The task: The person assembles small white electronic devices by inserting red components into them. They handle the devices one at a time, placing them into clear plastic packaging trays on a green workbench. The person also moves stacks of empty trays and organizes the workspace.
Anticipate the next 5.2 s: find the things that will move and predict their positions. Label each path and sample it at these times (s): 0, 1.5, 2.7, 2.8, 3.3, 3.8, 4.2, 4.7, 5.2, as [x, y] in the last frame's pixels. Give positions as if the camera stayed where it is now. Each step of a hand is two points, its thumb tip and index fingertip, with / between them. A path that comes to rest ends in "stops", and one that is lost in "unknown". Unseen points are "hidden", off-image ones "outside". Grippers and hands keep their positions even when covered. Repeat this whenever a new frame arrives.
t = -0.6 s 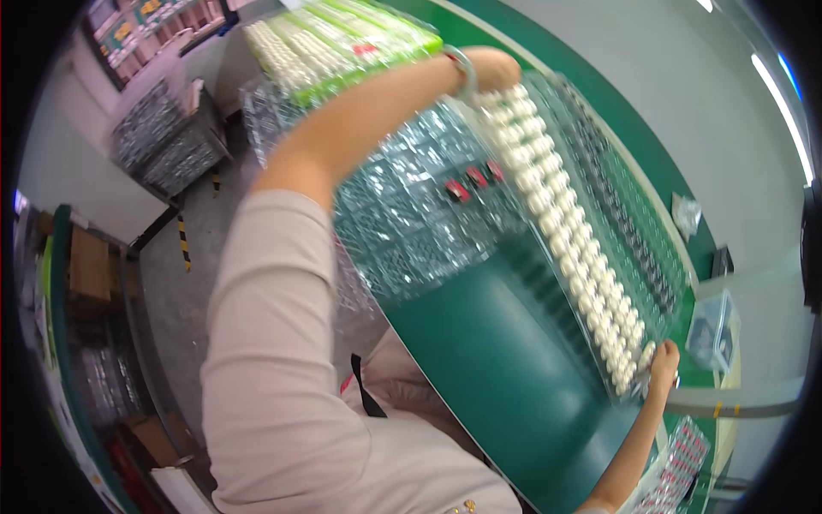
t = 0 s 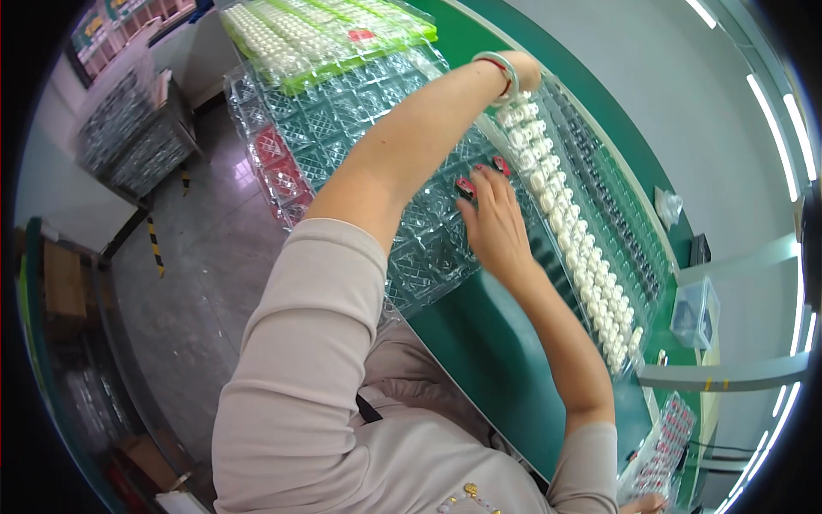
clear tray of white parts: [565, 238] [548, 237] stops
empty clear plastic tray: [360, 180] [326, 235] [299, 205] [299, 192] [164, 147] [117, 208] [93, 237] [85, 87] [118, 106]
small red component: [465, 188] [466, 218] [444, 242] [440, 250] [450, 252] [458, 253] [451, 226] hidden hidden
left hand: [517, 86]/[513, 85] [255, 305]/[258, 282] [213, 312]/[196, 266] [204, 307]/[188, 263] [87, 250]/[82, 230] [80, 261]/[80, 257] [47, 224]/[48, 213] unknown
right hand: [466, 207]/[478, 177] [475, 201]/[475, 196] [456, 243]/[451, 236] [449, 248]/[449, 245] [455, 202]/[456, 198] [461, 215]/[459, 225] [462, 209]/[456, 219] [448, 221]/[437, 230] [247, 185]/[249, 204]

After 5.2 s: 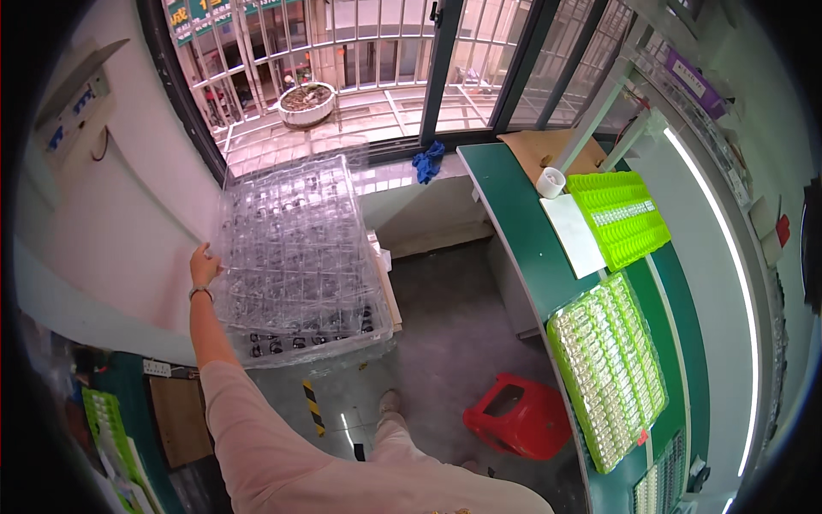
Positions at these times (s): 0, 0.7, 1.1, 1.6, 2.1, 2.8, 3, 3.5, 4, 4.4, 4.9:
empty clear plastic tray: [293, 244] [313, 253] [313, 253] hidden hidden hidden hidden hidden hidden hidden hidden
left hand: [215, 261]/[208, 244] [283, 283]/[276, 269] [436, 508]/[444, 498] outside outside outside outside outside [658, 492]/[660, 483] [673, 422]/[673, 414] [677, 391]/[675, 386]

